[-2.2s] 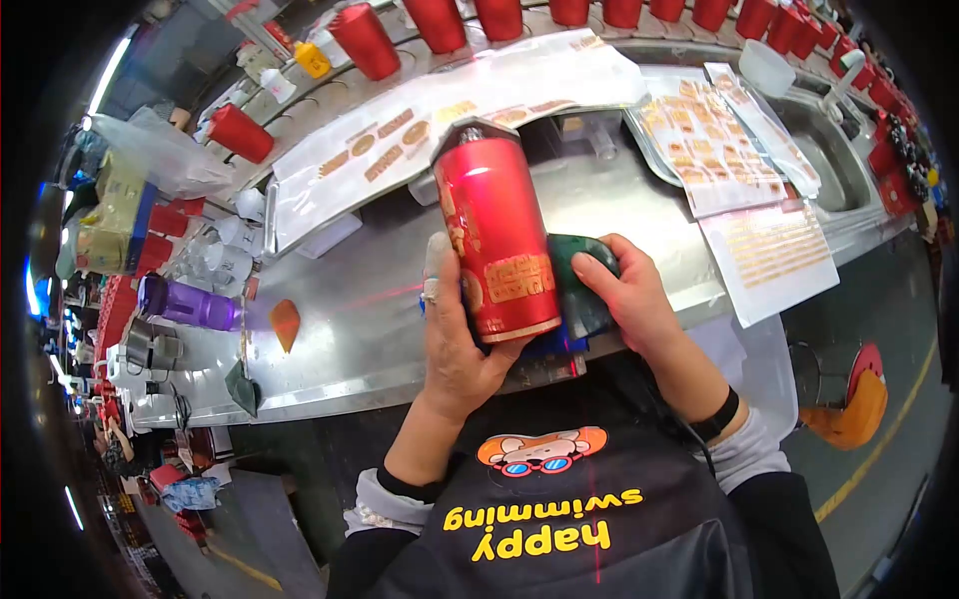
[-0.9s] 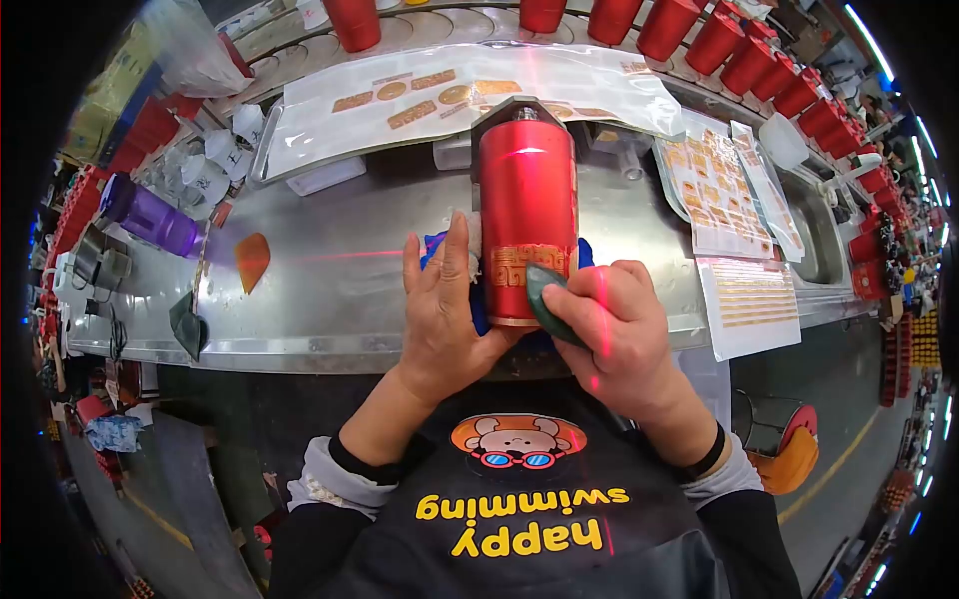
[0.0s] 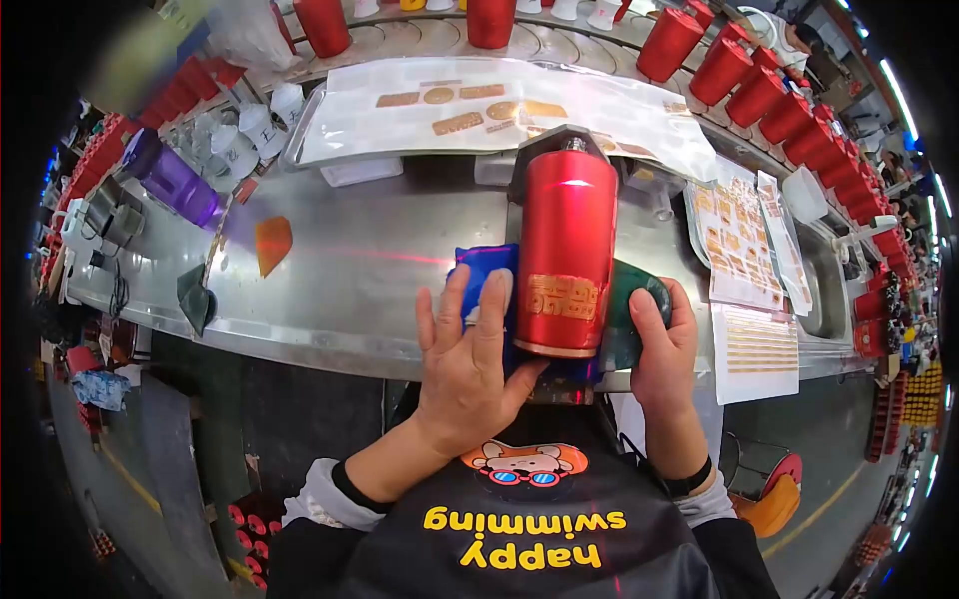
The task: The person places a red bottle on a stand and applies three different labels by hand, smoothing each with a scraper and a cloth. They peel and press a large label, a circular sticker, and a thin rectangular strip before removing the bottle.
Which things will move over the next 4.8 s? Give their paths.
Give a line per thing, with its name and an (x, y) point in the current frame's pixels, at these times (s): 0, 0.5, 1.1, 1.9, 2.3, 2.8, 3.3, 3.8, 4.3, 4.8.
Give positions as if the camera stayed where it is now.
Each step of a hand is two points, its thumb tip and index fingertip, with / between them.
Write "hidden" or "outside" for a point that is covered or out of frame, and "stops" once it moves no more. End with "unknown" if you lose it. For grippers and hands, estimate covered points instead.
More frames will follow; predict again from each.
dark green scraper: (632, 311) (606, 354) hidden hidden hidden hidden (652, 199) (641, 216) (639, 219) (638, 232)
gold lettering decal: hidden hidden hidden hidden hidden (608, 219) (588, 227) stops
left hand: (540, 364)/(501, 276) (545, 347)/(519, 255) (569, 356)/(568, 273) (567, 365)/(558, 276) (573, 356)/(531, 230) (573, 357)/(541, 224) (584, 209)/(530, 154) (584, 204)/(537, 163) (584, 211)/(537, 160) (565, 192)/(539, 161)
right hand: (637, 291)/(635, 284) (622, 351)/(630, 322) (728, 134)/(728, 143) (717, 135)/(724, 139) (727, 163)/(732, 161) (642, 198)/(645, 187) (613, 196)/(628, 193) (598, 209)/(620, 207) (600, 218)/(620, 209) (612, 211)/(622, 208)

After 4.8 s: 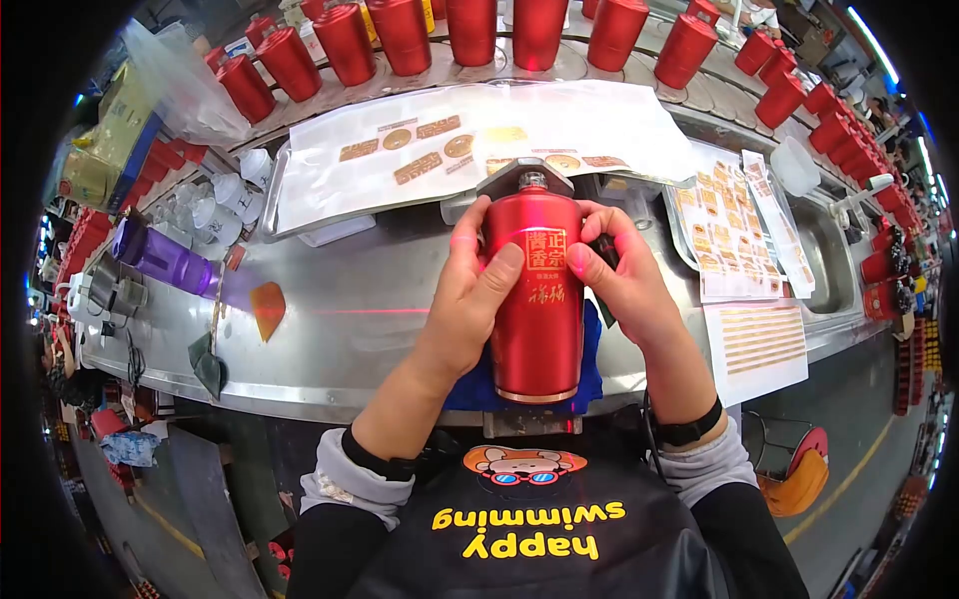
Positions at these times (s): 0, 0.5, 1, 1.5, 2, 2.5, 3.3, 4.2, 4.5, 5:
dark green scraper: (602, 267) (602, 262) (600, 258) (598, 261) (636, 289) (582, 362) (578, 364) stops
left hand: (515, 246)/(495, 204) (536, 265)/(491, 203) (513, 252)/(487, 207) (537, 267)/(488, 207) (529, 262)/(489, 208) (533, 265)/(489, 208) (531, 266)/(491, 209) (542, 273)/(487, 210) stops
right hand: (570, 252)/(584, 241) (560, 269)/(587, 240) (560, 261)/(584, 239) (554, 264)/(585, 238) (634, 269)/(636, 222) (592, 339)/(582, 303) stops

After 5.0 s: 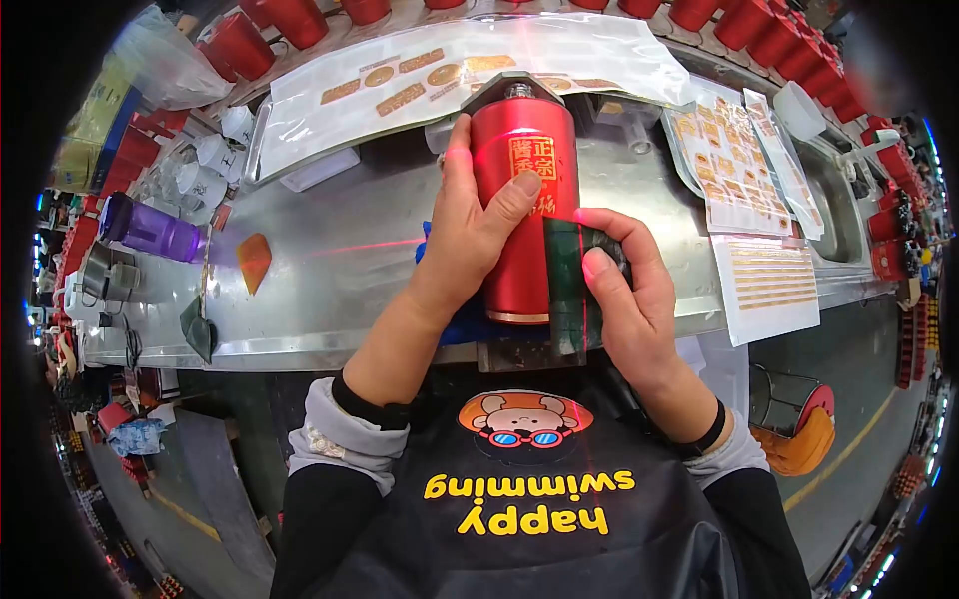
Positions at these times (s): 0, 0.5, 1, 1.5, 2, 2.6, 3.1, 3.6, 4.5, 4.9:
dark green scraper: (577, 282) (578, 280) (578, 278) (580, 279) (578, 280) (578, 279) (580, 279) (570, 172) (565, 233) (630, 120)
left hand: (532, 176)/(476, 126) (532, 175)/(476, 125) (522, 176)/(474, 125) (534, 179)/(474, 120) (529, 167)/(473, 121) (530, 165)/(470, 121) (520, 166)/(473, 124) (507, 180)/(473, 134) (544, 319)/(474, 208) (549, 329)/(530, 207)
right hand: (592, 255)/(578, 216) (591, 252)/(580, 214) (591, 256)/(581, 217) (592, 255)/(581, 216) (590, 256)/(580, 217) (592, 256)/(581, 216) (590, 260)/(581, 219) (564, 174)/(564, 143) (566, 230)/(575, 207) (617, 124)/(626, 107)

